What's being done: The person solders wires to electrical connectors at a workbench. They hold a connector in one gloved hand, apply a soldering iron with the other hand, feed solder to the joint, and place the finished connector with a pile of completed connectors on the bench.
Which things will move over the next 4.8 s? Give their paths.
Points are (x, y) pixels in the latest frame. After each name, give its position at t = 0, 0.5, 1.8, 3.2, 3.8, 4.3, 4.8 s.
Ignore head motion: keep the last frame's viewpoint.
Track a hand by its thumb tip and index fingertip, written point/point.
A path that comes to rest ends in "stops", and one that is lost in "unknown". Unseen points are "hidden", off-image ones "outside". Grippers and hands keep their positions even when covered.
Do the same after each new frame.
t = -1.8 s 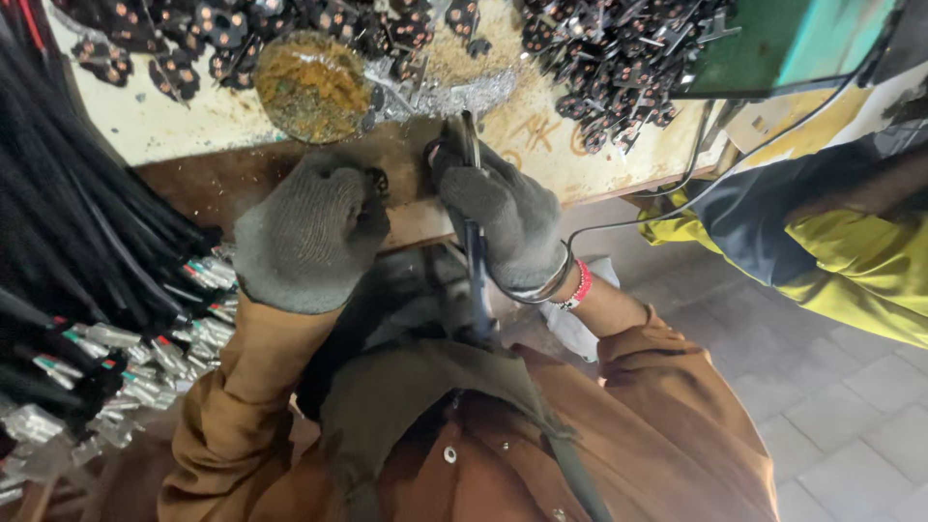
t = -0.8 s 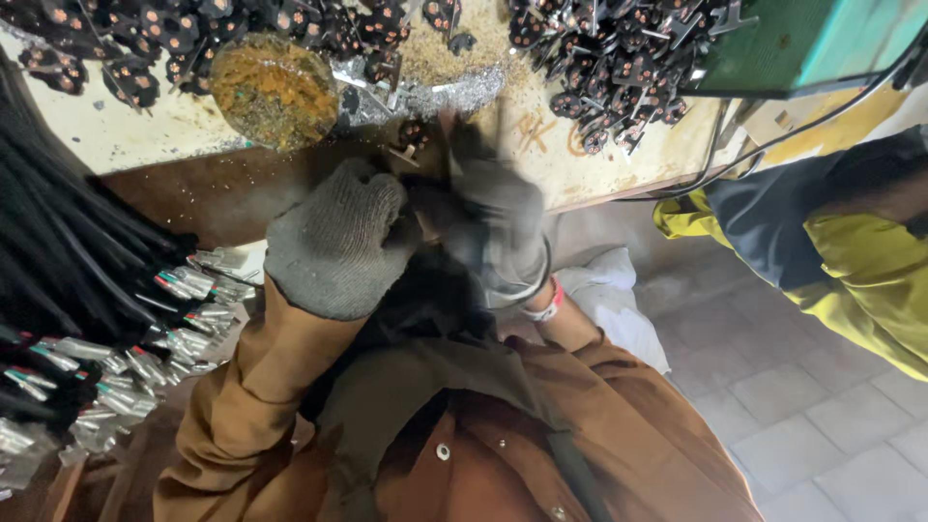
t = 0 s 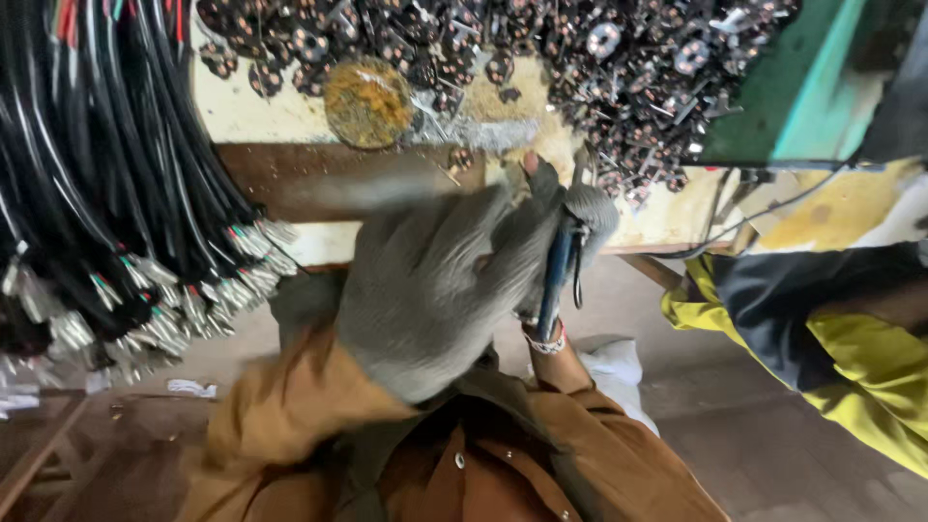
blue-handled soldering iron: (566, 239) (559, 235) (527, 246) (511, 262) (518, 259) (531, 254) (518, 240)
black plug connector with metal pins: (460, 160) (460, 160) (460, 160) (460, 160) (460, 160) (460, 160) (452, 184)
black cable with colored wires: (280, 175) (78, 93) hidden hidden hidden hidden hidden
black cable with colored wires: hidden hidden (420, 249) (419, 277) (423, 269) (428, 258) (336, 186)
left hand: (467, 282)/(469, 237) (216, 214)/(169, 179) (403, 341)/(378, 263) (409, 281)/(410, 270) (421, 275)/(415, 272) (409, 247)/(404, 233) (348, 175)/(336, 169)
right hand: (509, 218)/(539, 193) (524, 203)/(564, 191) (445, 266)/(451, 243) (442, 260)/(497, 209) (448, 252)/(462, 228) (453, 243)/(474, 227) (454, 227)/(473, 187)

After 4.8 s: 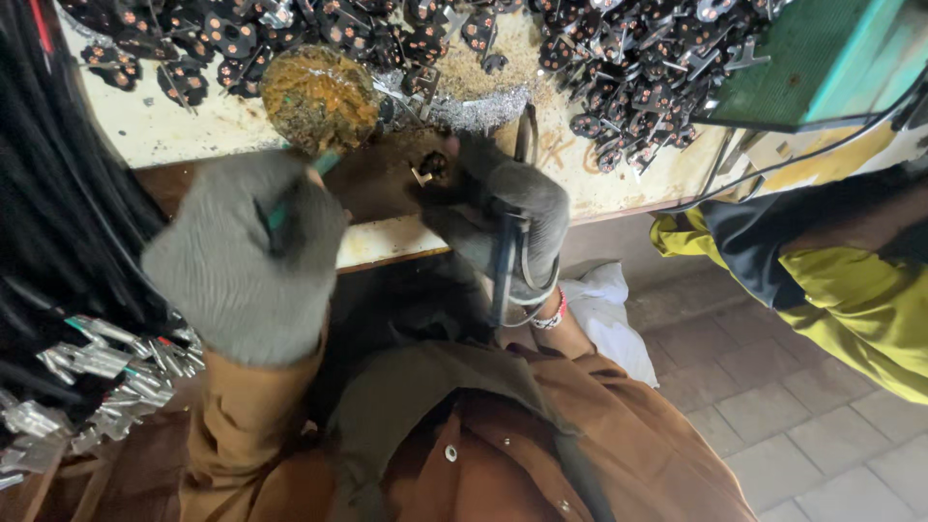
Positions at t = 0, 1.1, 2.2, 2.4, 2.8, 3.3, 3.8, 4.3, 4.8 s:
blue-handled soldering iron: (512, 218) (485, 260) (479, 261) (480, 260) (478, 259) (544, 210) (582, 295) (566, 283) (505, 210)
black plug connector with metal pins: (432, 167) (408, 178) (409, 178) (409, 178) (410, 178) (411, 180) (406, 198) (426, 194) (415, 196)
black cable with colored wires: (297, 191) (398, 193) hidden hidden hidden hidden hidden hidden hidden
left hand: (310, 177)/(294, 172) (396, 210)/(391, 194) (414, 214)/(400, 207) (416, 219)/(401, 210) (414, 218)/(401, 200) (414, 204)/(399, 199) (406, 215)/(395, 217) (425, 218)/(416, 220) (423, 228)/(412, 224)
right hand: (439, 209)/(455, 163) (452, 252)/(461, 232) (453, 259)/(456, 233) (451, 258)/(456, 237) (441, 250)/(452, 230) (570, 217)/(489, 205) (509, 285)/(495, 228) (504, 254)/(505, 223) (448, 207)/(497, 167)

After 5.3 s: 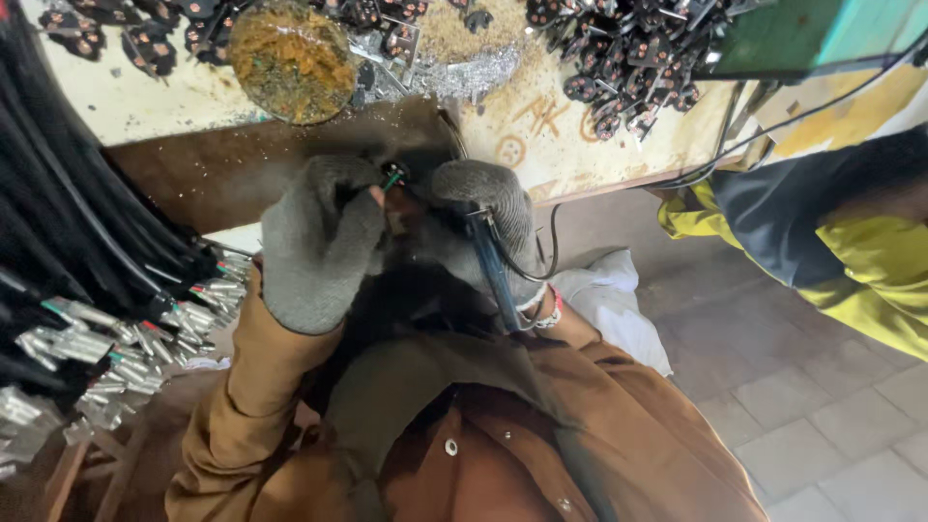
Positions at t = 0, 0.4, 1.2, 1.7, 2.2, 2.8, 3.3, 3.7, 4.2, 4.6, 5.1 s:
blue-handled soldering iron: (478, 225) (491, 222) (492, 199) (515, 202) (553, 187) (491, 216) (473, 214) (471, 213) (469, 210) (489, 260) (466, 259)
black plug connector with metal pins: (393, 173) (397, 159) (378, 142) (391, 149) (138, 65) (377, 169) (397, 167) (404, 168) (401, 167) (395, 171) (398, 176)
black cable with colored wires: (386, 186) (380, 191) (380, 192) (409, 207) (217, 141) (395, 222) (389, 189) (398, 184) hidden hidden hidden
left hand: (373, 197)/(373, 190) (398, 211)/(380, 188) (391, 224)/(394, 213) (404, 213)/(400, 205) (248, 149)/(233, 145) (387, 228)/(387, 215) (382, 204)/(377, 176) (384, 196)/(388, 181) (403, 220)/(385, 179) (395, 214)/(389, 182) (398, 214)/(393, 188)
right hand: (421, 218)/(452, 186) (424, 213)/(461, 181) (422, 214)/(463, 173) (430, 200)/(464, 173) (488, 171)/(496, 146) (445, 193)/(447, 154) (423, 198)/(444, 173) (415, 216)/(440, 174) (416, 214)/(441, 170) (456, 229)/(453, 207) (449, 273)/(452, 263)

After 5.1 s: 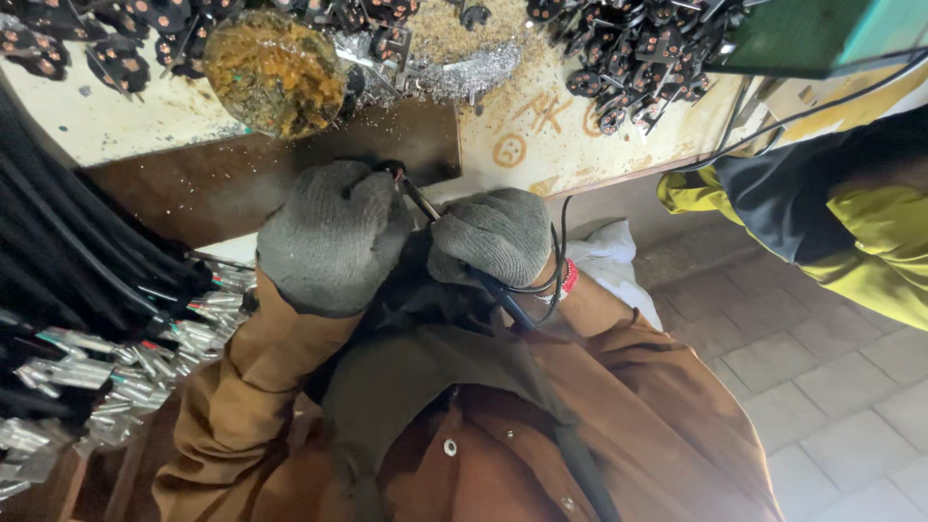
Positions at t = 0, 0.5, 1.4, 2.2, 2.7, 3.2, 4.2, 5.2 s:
blue-handled soldering iron: (464, 254) (473, 248) (468, 250) (516, 197) (517, 191) (453, 222) (455, 201) (532, 160)
black plug connector with metal pins: (392, 173) (390, 169) (392, 171) (378, 174) (363, 175) (363, 174) hidden hidden
black plug connector with metal pins: hidden hidden hidden (449, 117) (431, 146) (421, 118) hidden (414, 115)
left hand: (393, 213)/(387, 186) (394, 203)/(387, 181) (393, 218)/(398, 198) (377, 208)/(375, 180) (366, 199)/(357, 186) (363, 201)/(354, 188) (400, 211)/(377, 180) (90, 257)/(107, 251)
right hand: (448, 268)/(450, 259) (439, 253)/(453, 240) (446, 245)/(451, 235) (445, 128)/(467, 119) (440, 195)/(487, 150) (440, 178)/(429, 134) (428, 190)/(428, 165) (501, 146)/(522, 115)

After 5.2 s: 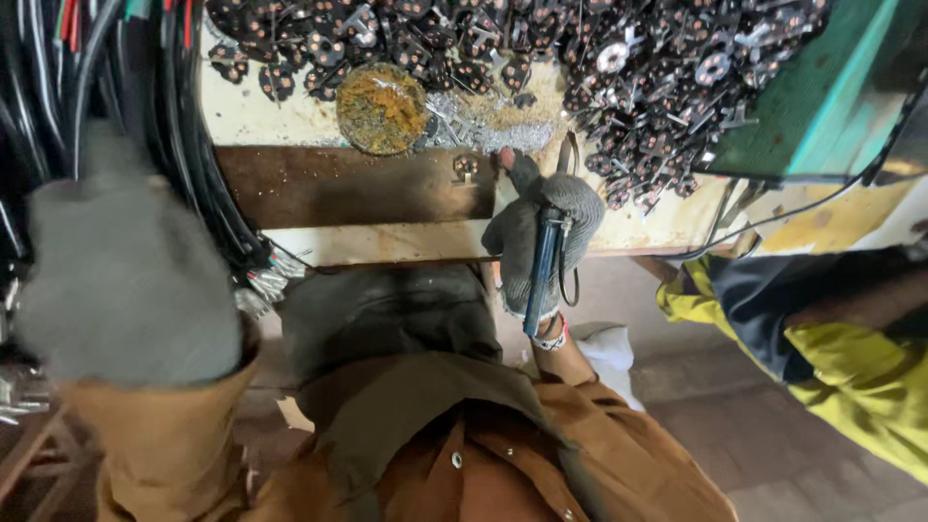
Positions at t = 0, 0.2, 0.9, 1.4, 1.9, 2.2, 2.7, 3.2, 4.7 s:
blue-handled soldering iron: (551, 229) (555, 253) (589, 311) (520, 266) (516, 263) (507, 287) (523, 293) (536, 267) (507, 241)
black plug connector with metal pins: (465, 167) (465, 167) (465, 167) (465, 167) (465, 167) (465, 167) (465, 167) (465, 167) (459, 190)
black cable with colored wires: hidden hidden (420, 245) (430, 256) (429, 257) (409, 255) (431, 267) (433, 252) (414, 218)
left hand: (189, 225)/(196, 228) (334, 287)/(344, 282) (400, 262)/(399, 255) (412, 267)/(408, 251) (410, 266)/(407, 247) (411, 270)/(408, 255) (410, 265)/(418, 264) (422, 271)/(421, 259) (404, 224)/(391, 215)
right hand: (527, 213)/(548, 193) (504, 237)/(519, 213) (471, 286)/(475, 248) (436, 259)/(467, 225) (435, 256)/(457, 235) (430, 271)/(433, 252) (446, 272)/(473, 263) (458, 271)/(486, 222) (458, 217)/(496, 196)

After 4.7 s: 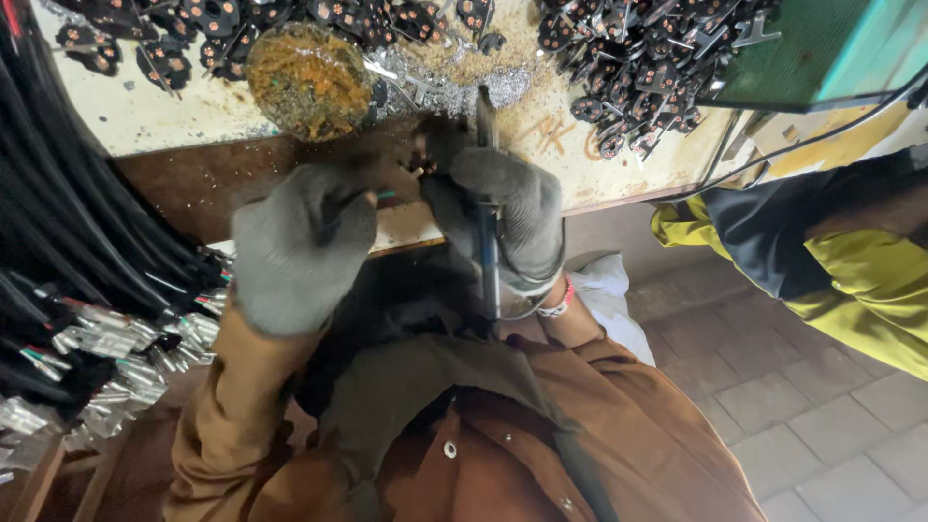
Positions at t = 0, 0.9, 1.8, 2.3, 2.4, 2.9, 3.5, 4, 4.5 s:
blue-handled soldering iron: (487, 210) (486, 252) (478, 252) (480, 247) (478, 250) (618, 262) (564, 268) (527, 236) (511, 233)
black plug connector with metal pins: (423, 157) (405, 166) (407, 164) (405, 163) (404, 164) (391, 181) (411, 187) (389, 187) (424, 171)
black cable with colored wires: (377, 196) (398, 180) hidden hidden hidden hidden hidden hidden (403, 211)
left hand: (367, 205)/(350, 196) (399, 200)/(390, 182) (406, 202)/(403, 182) (406, 203)/(400, 185) (404, 202)/(397, 189) (386, 213)/(383, 192) (409, 209)/(403, 207) (387, 208)/(375, 194) (391, 231)/(385, 199)
right hand: (428, 188)/(467, 161) (451, 238)/(455, 231) (445, 252)/(453, 227) (439, 238)/(449, 216) (441, 236)/(454, 219) (594, 222)/(581, 188) (483, 228)/(494, 211) (445, 218)/(464, 177) (428, 232)/(429, 210)

